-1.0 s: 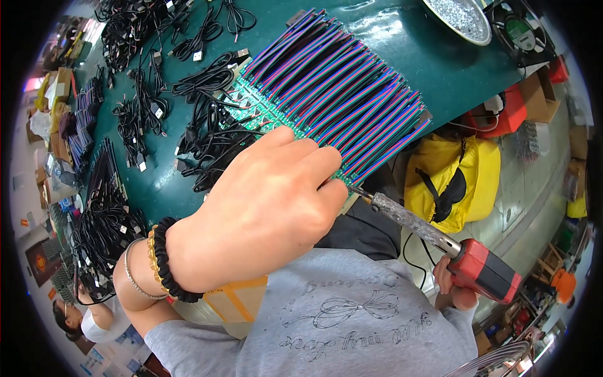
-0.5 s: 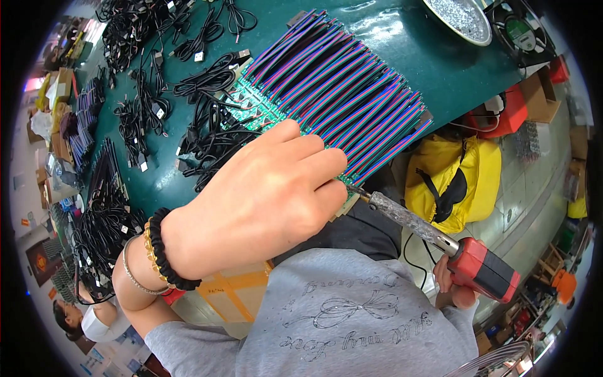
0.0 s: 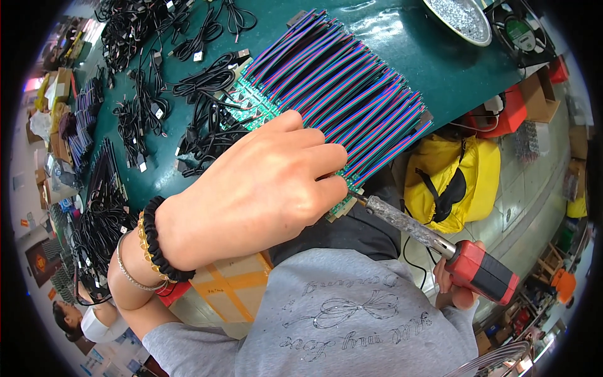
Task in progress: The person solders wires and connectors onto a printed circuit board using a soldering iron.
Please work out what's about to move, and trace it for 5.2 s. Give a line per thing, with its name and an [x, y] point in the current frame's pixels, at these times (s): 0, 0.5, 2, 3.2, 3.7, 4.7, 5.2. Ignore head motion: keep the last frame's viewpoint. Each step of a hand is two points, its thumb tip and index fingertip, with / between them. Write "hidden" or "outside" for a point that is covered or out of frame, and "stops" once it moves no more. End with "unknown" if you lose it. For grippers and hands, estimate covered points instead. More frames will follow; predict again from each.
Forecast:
red and black soldering gun: [458, 257] [460, 258] [456, 254] [538, 187] [530, 176] [449, 266] [449, 266]
left hand: [300, 199]/[321, 191] [296, 196]/[320, 190] [310, 208]/[300, 206] [299, 206]/[306, 205] [315, 204]/[321, 199] [325, 206]/[324, 203] [319, 208]/[326, 202]
right hand: [458, 308]/[449, 262] [456, 312]/[451, 260] [460, 303]/[452, 262] [501, 204]/[503, 160] [519, 231]/[505, 168] [445, 316]/[449, 268] [444, 318]/[452, 270]

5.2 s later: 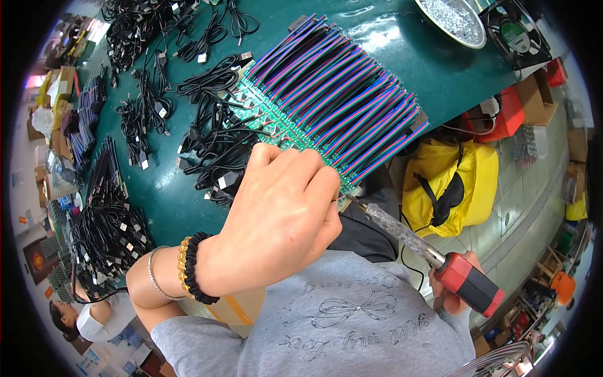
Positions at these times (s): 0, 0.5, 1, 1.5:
red and black soldering gun: [448, 266] [453, 262] [497, 215] [505, 200]
right hand: [443, 317]/[451, 270] [450, 310]/[439, 278] [490, 277]/[467, 209] [498, 264]/[476, 192]

